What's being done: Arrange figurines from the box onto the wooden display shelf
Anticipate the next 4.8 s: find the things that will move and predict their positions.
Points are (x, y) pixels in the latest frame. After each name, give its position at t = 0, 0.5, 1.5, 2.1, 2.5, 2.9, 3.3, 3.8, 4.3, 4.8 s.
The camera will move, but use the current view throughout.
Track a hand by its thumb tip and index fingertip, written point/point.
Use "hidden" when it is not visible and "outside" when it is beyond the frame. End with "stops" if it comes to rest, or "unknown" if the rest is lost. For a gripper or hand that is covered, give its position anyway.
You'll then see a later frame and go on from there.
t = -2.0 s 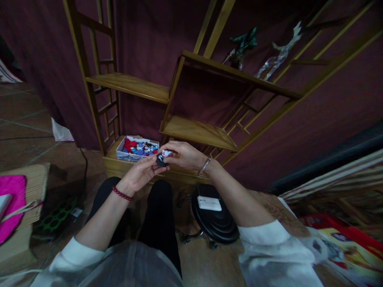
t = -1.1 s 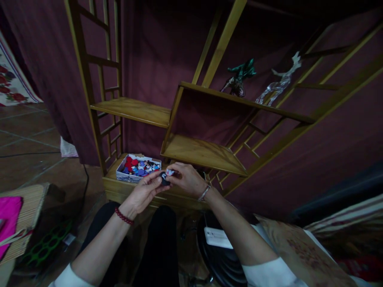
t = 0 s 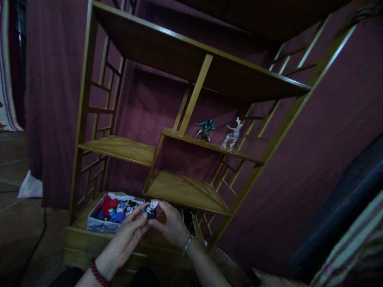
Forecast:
white-haired mini figurine on a dark round base: (152, 210) (152, 214) (146, 216) (144, 216) (143, 222) (141, 234) (143, 232) (150, 228) (160, 209) (168, 189)
left hand: (149, 215)/(150, 203) (148, 220)/(149, 210) (142, 221)/(142, 213) (140, 222)/(141, 214) (139, 228)/(140, 218) (136, 242)/(136, 231) (137, 240)/(138, 229) (145, 236)/(145, 228) (154, 215)/(155, 209) (166, 198)/(166, 189)
right hand: (149, 222)/(149, 206) (148, 228)/(148, 212) (144, 225)/(144, 218) (144, 218)/(142, 213) (143, 224)/(141, 219) (140, 236)/(138, 231) (139, 247)/(140, 226) (146, 240)/(146, 227) (157, 218)/(157, 208) (165, 195)/(165, 187)

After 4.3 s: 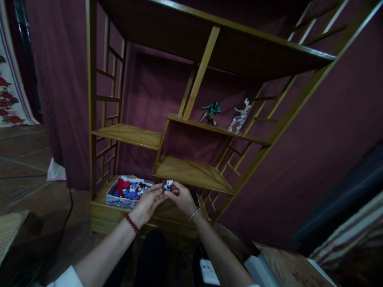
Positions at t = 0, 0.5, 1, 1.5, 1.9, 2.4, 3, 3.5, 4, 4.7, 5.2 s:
white-haired mini figurine on a dark round base: (168, 186) (175, 170) (176, 166) (176, 164) (176, 160) (174, 156) (171, 156) stops
left hand: (163, 190)/(164, 186) (173, 177)/(174, 170) (172, 173)/(176, 166) (174, 168)/(174, 161) (173, 167)/(175, 159) (173, 167)/(172, 158) stops
right hand: (166, 193)/(165, 185) (172, 175)/(173, 169) (174, 171)/(176, 162) (174, 168)/(176, 161) (173, 164)/(174, 158) (172, 160)/(174, 154) (170, 160)/(172, 153) stops

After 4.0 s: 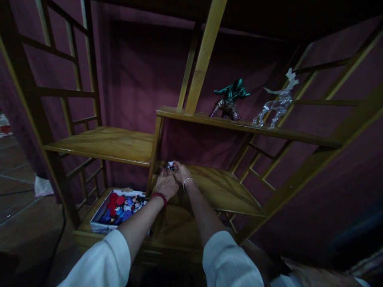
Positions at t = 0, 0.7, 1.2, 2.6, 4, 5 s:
left hand: (173, 180)/(169, 169) (173, 180)/(171, 170) (173, 181)/(171, 170) (171, 182)/(170, 174) (168, 211)/(174, 198) unknown
right hand: (170, 171)/(171, 163) (170, 171)/(170, 163) (170, 171)/(171, 163) (172, 173)/(175, 164) (177, 188)/(172, 183) (129, 271)/(137, 241)

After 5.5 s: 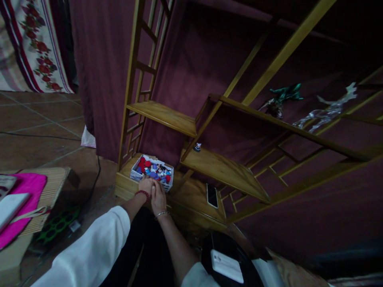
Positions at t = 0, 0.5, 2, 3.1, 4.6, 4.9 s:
left hand: (153, 183)/(154, 185) (151, 178)/(150, 181) (154, 174)/(154, 165) (153, 172)/(153, 168) (159, 173)/(158, 171) (157, 173)/(158, 171)
right hand: (154, 188)/(152, 180) (162, 178)/(159, 182) (161, 174)/(160, 173) stops

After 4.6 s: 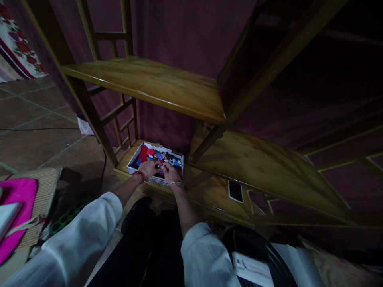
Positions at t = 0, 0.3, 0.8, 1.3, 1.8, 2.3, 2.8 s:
left hand: (162, 168)/(162, 164) (161, 168)/(163, 164) (159, 169)/(161, 166) (155, 163)/(150, 156) (159, 164)/(154, 152) (155, 156)/(150, 150) (152, 155)/(151, 152)

